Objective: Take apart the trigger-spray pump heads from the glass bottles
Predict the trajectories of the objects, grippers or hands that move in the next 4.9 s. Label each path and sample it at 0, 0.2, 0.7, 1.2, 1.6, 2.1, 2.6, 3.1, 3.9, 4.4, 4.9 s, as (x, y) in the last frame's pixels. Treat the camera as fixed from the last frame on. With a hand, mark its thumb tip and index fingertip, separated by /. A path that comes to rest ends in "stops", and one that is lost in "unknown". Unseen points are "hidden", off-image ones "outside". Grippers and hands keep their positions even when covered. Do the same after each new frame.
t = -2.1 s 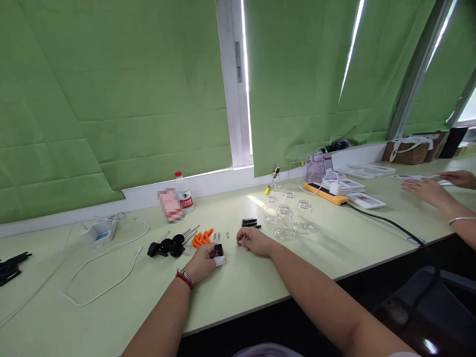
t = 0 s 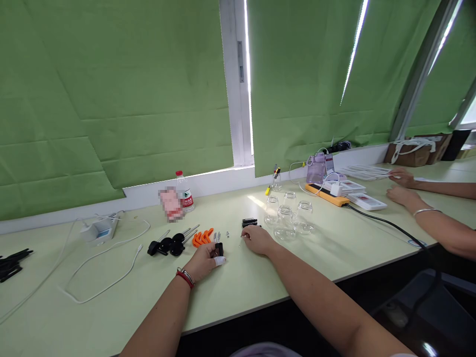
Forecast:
small white piston: (245, 236) (246, 237) (244, 242) (239, 238) (230, 238) (228, 240) (227, 240) hidden hidden hidden hidden
small metal spring: hidden hidden hidden hidden hidden hidden hidden (243, 244) (227, 236) hidden hidden
right hand: (246, 238)/(242, 237) (246, 239)/(242, 239) (241, 245)/(240, 247) (234, 243)/(232, 245) (225, 241)/(224, 242) (225, 243)/(224, 244) (224, 244)/(224, 245) (240, 229)/(239, 231) (229, 235)/(224, 230) (227, 243)/(222, 238) (225, 250)/(222, 247)

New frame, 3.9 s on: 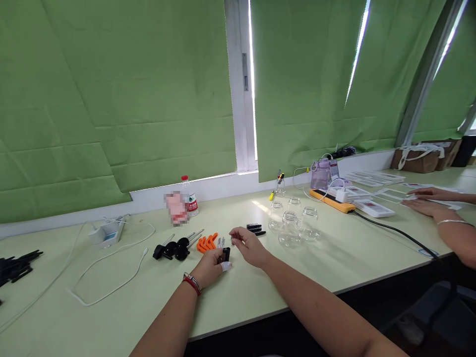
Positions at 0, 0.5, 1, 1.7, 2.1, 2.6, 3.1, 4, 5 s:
black pump tube: (226, 254) (226, 255) (225, 254) (226, 267) (219, 267) (215, 267) (214, 267) (214, 267) hidden
black pump tube: (260, 234) (260, 234) (260, 234) (260, 234) (260, 234) (260, 234) (260, 234) (255, 236) (232, 256)
left hand: (234, 264)/(225, 264) (232, 264)/(224, 263) (232, 262)/(229, 260) (222, 258)/(221, 259) (216, 257)/(215, 260) (214, 254)/(212, 260) (213, 253)/(213, 257) (213, 251)/(214, 254) (230, 256)/(228, 259)
right hand: (235, 240)/(230, 235) (233, 248)/(228, 242) (231, 256)/(227, 252) (231, 264)/(224, 261) (228, 267)/(219, 266) (228, 267)/(220, 268) (241, 248)/(235, 249) (259, 240)/(254, 238) (249, 237)/(244, 233)

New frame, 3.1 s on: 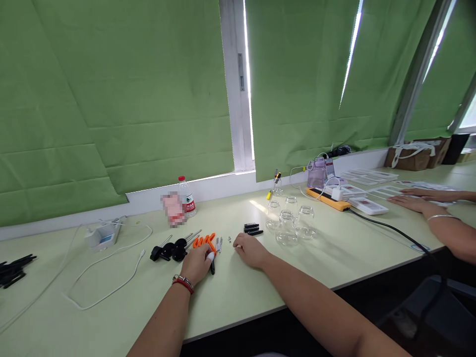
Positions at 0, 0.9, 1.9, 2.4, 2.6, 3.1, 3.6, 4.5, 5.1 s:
black pump tube: (256, 233) (252, 235) (228, 256) stops
left hand: (211, 253)/(211, 258) (211, 251)/(212, 254) (228, 256)/(225, 259) (228, 259)/(222, 263) (229, 261)/(224, 257) (227, 258)/(230, 250) (227, 258)/(230, 250) (229, 264)/(231, 259) (230, 267)/(231, 263)
right hand: (239, 248)/(233, 249) (257, 239)/(251, 238) (247, 236)/(242, 233) (257, 234)/(250, 234) (256, 235)/(250, 235) (245, 245)/(240, 248) (242, 246)/(237, 246) stops

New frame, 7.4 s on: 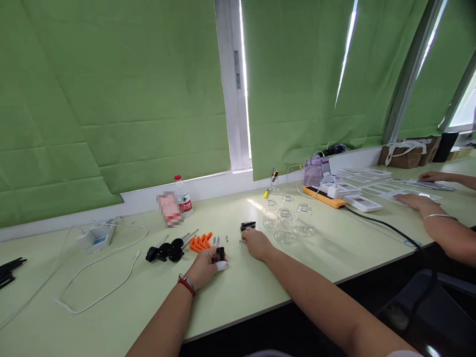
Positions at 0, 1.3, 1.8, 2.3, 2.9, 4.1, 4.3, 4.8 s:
black pump tube: (220, 254) (220, 255) (221, 254) (221, 253) (221, 254) (227, 258) (226, 261) (214, 266)
small white piston: (243, 237) (230, 245) (255, 224) hidden hidden hidden hidden hidden
small metal spring: hidden hidden (244, 235) (239, 238) (224, 242) hidden hidden hidden
left hand: (228, 265)/(226, 261) (228, 265)/(225, 262) (228, 264)/(226, 261) (227, 264)/(226, 261) (228, 264)/(225, 262) (206, 250)/(209, 251) (207, 253)/(210, 254) (207, 253)/(210, 254)
right hand: (245, 240)/(243, 242) (225, 247)/(222, 252) (250, 223)/(247, 224) (244, 240)/(239, 240) (226, 243)/(222, 237) (228, 248)/(227, 245) (222, 254)/(222, 250) (212, 259)/(213, 255)

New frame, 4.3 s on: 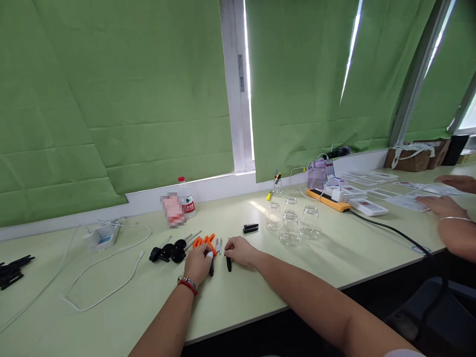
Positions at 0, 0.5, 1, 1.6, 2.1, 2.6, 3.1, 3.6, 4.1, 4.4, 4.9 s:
black pump tube: (229, 263) (217, 268) (217, 267) (217, 267) (217, 267) hidden hidden hidden hidden hidden hidden
black pump tube: (251, 230) (251, 230) (247, 231) (243, 241) (237, 250) (228, 251) (229, 257) (224, 256) stops
left hand: (210, 254)/(213, 255) (210, 255)/(213, 256) (210, 251)/(212, 253) (212, 250)/(213, 253) (214, 251)/(215, 253) (225, 256)/(230, 246) (228, 256)/(230, 253) (226, 255)/(227, 256) (228, 258)/(230, 252) (227, 257)/(231, 246) (226, 258)/(231, 247)
right hand: (225, 255)/(224, 252) (215, 260)/(215, 257) (251, 233)/(246, 231) (246, 242)/(241, 241) (239, 253)/(236, 251) (235, 254)/(232, 251) (231, 259)/(232, 257) (241, 242)/(234, 244) (238, 249)/(234, 250) (239, 245)/(230, 245) (244, 244)/(239, 241)

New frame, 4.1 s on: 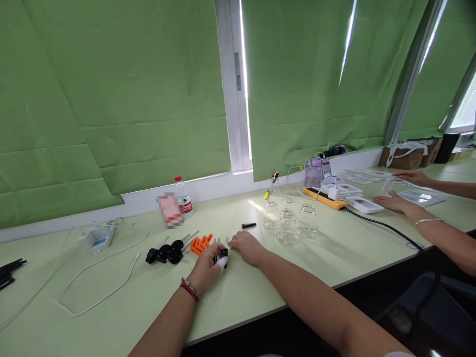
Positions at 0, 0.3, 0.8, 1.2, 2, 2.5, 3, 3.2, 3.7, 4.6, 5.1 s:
right hand: (236, 248)/(231, 250) (237, 245)/(228, 245) (241, 244)/(237, 241) (241, 246)/(238, 243) (239, 249)/(236, 245) (241, 241)/(237, 237) (245, 242)/(238, 241) (239, 249)/(235, 249) (236, 248)/(235, 252) (225, 250)/(223, 251) (246, 242)/(240, 240)

